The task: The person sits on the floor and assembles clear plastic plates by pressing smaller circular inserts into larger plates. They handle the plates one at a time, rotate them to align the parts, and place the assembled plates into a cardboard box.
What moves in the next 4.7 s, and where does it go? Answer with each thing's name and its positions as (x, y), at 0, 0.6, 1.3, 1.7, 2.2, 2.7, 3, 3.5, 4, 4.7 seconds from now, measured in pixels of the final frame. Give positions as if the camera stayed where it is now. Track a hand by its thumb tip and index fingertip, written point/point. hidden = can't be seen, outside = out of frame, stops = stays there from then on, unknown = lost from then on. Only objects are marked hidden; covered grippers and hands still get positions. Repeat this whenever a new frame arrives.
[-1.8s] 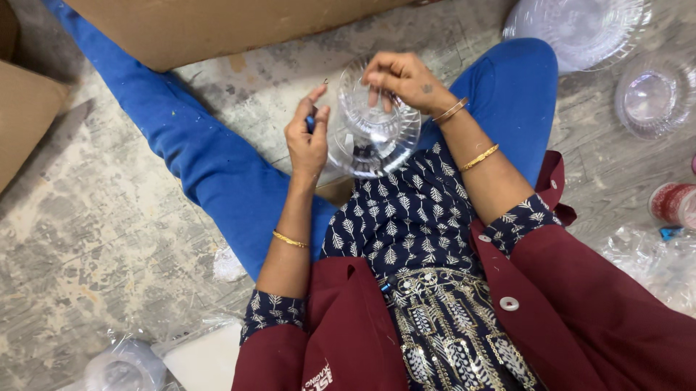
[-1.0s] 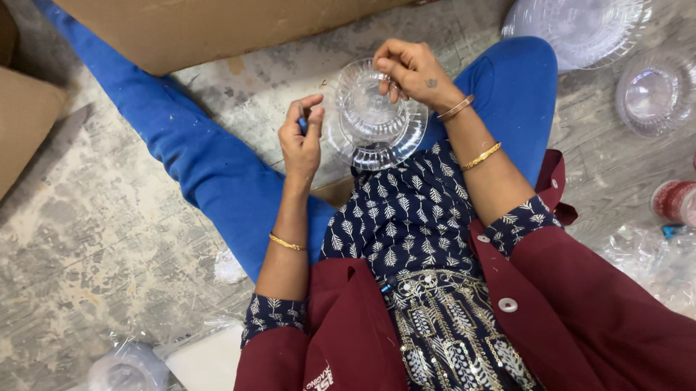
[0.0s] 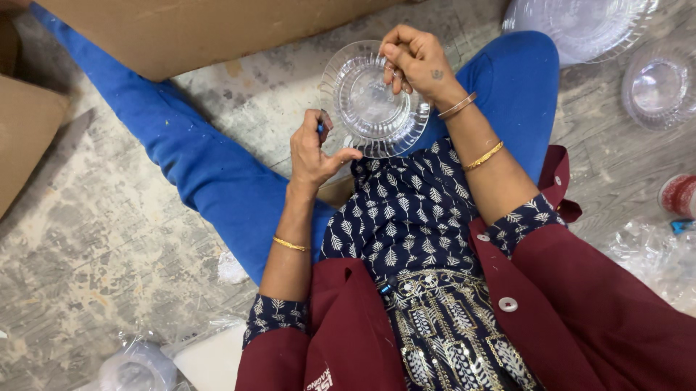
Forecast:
blue utility knife: (321, 128) (319, 124) (337, 123) (315, 111) (312, 107) (331, 122) (332, 127) (316, 129) stops
large clear plastic plate: (374, 100) (372, 96) (381, 79) (373, 77) (375, 90) (374, 51) (376, 38) outside outside outside
left hand: (362, 156)/(325, 127) (355, 145)/(323, 126) (360, 116)/(343, 119) (330, 100)/(318, 85) (322, 97)/(317, 80) (342, 110)/(331, 95) (345, 116)/(341, 103) (330, 119)/(327, 110) stops
right hand: (388, 45)/(383, 53) (387, 45)/(383, 53) (403, 31)/(399, 37) (400, 29)/(397, 34) (387, 46)/(380, 47) (414, 17)/(410, 16) (424, 14)/(418, 10) outside (550, 28)/(538, 12) outside

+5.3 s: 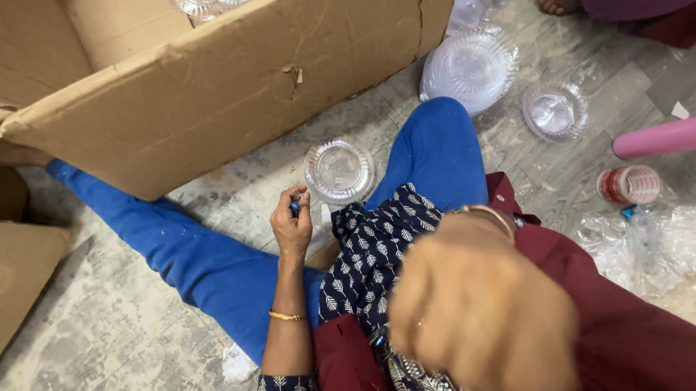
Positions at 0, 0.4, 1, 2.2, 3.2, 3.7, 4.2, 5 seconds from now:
blue utility knife: (295, 206) (295, 207) (291, 198) (284, 197) (302, 195) (301, 193) (218, 166) (231, 204)
small clear plastic plate: (338, 171) (340, 172) (340, 172) (319, 172) (335, 177) (336, 177) (334, 186) (334, 186)
large open cardboard box: (223, 60) (223, 60) (223, 60) (223, 60) (223, 60) (223, 60) (228, 60) (257, 89)
left hand: (305, 194)/(303, 189) (305, 194)/(302, 190) (305, 192)/(293, 184) (297, 193)/(279, 183) (311, 194)/(302, 186) (309, 190)/(298, 181) (150, 136)/(160, 141) (241, 171)/(231, 165)
right hand: (496, 327)/(501, 315) (328, 153)/(333, 134) (349, 171)/(344, 137) (331, 147)/(332, 135) (347, 154)/(339, 144) (340, 154)/(329, 137) (300, 37)/(305, 4) (350, 159)/(352, 146)

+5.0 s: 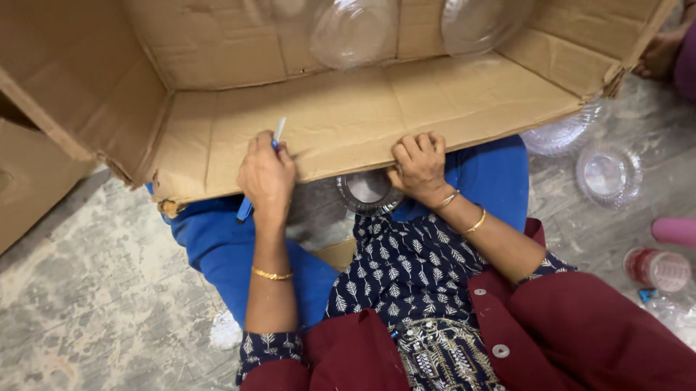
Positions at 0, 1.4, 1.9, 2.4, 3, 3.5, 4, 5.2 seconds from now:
blue utility knife: (261, 174) (276, 184) (279, 183) (285, 183) (292, 170) (298, 170) (303, 171) (309, 157)
large open cardboard box: (348, 76) (326, 76) (326, 68) (314, 62) (304, 70) (281, 71) (246, 72) (174, 81)
small clear plastic plate: hidden (344, 81) (382, 90) (382, 90) (378, 75) (278, 60) (245, 22) (278, 62)
small clear plastic plate: hidden (250, 44) (250, 44) (250, 44) (250, 44) (250, 44) (250, 44) (281, 65)
large clear plastic plate: (353, 29) (353, 29) (316, 38) (341, 25) outside outside outside hidden
left hand: (281, 143)/(271, 135) (301, 158)/(291, 158) (304, 157)/(293, 158) (310, 157)/(299, 158) (316, 144)/(306, 146) (319, 144)/(309, 145) (324, 147)/(314, 148) (331, 140)/(319, 140)
right hand: (390, 162)/(396, 150) (368, 103)/(356, 67) (337, 29)/(345, 8) outside (401, 49)/(407, 38) (316, 30)/outside (305, 43)/(285, 38) (321, 58)/(310, 34)

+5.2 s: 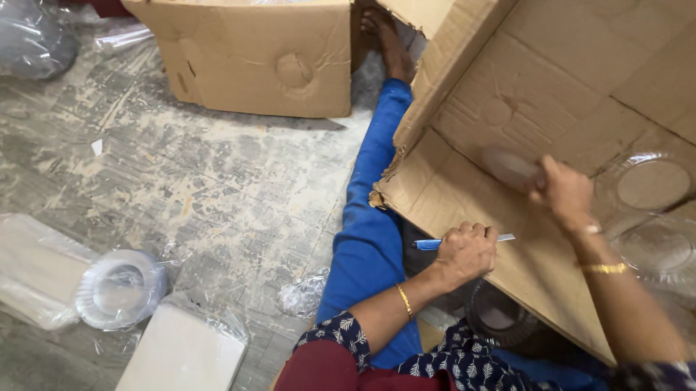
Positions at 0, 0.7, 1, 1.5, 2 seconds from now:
blue utility knife: (461, 241) (458, 239) (448, 243) (429, 243) (426, 243)
large open cardboard box: (555, 163) (565, 177) (563, 197) (551, 211) (547, 203)
small clear plastic plate: (513, 169) (556, 203) stops
small clear plastic plate: (513, 173) (556, 205) stops
large clear plastic plate: (652, 250) (652, 250) (654, 241) (661, 197) (653, 178)
left hand: (491, 248)/(483, 239) (489, 244)/(482, 237) (483, 247)/(476, 237) (461, 244)/(454, 240) (457, 245)/(453, 239)
right hand: (530, 188)/(539, 169) (610, 222)/(632, 199) (655, 220)/(674, 215) (674, 211)/(678, 194) (602, 196)/(656, 144)

